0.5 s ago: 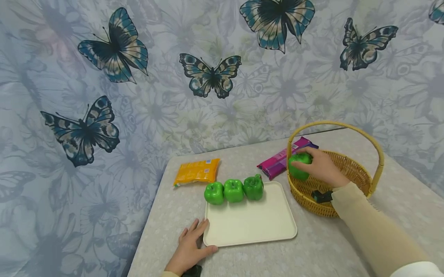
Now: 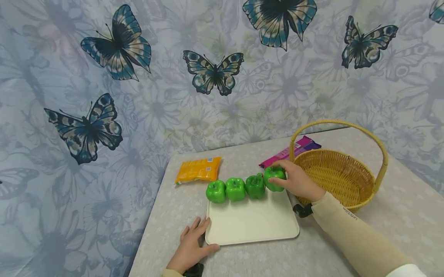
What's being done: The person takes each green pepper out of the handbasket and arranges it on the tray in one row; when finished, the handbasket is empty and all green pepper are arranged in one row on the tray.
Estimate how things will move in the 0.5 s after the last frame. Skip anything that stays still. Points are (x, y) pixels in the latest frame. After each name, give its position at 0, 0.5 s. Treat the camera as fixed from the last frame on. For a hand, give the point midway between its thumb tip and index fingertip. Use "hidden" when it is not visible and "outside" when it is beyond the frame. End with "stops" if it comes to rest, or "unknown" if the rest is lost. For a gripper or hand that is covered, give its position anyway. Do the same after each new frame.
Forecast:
green bell pepper: (275, 178) (279, 188)
right hand: (264, 174) (269, 184)

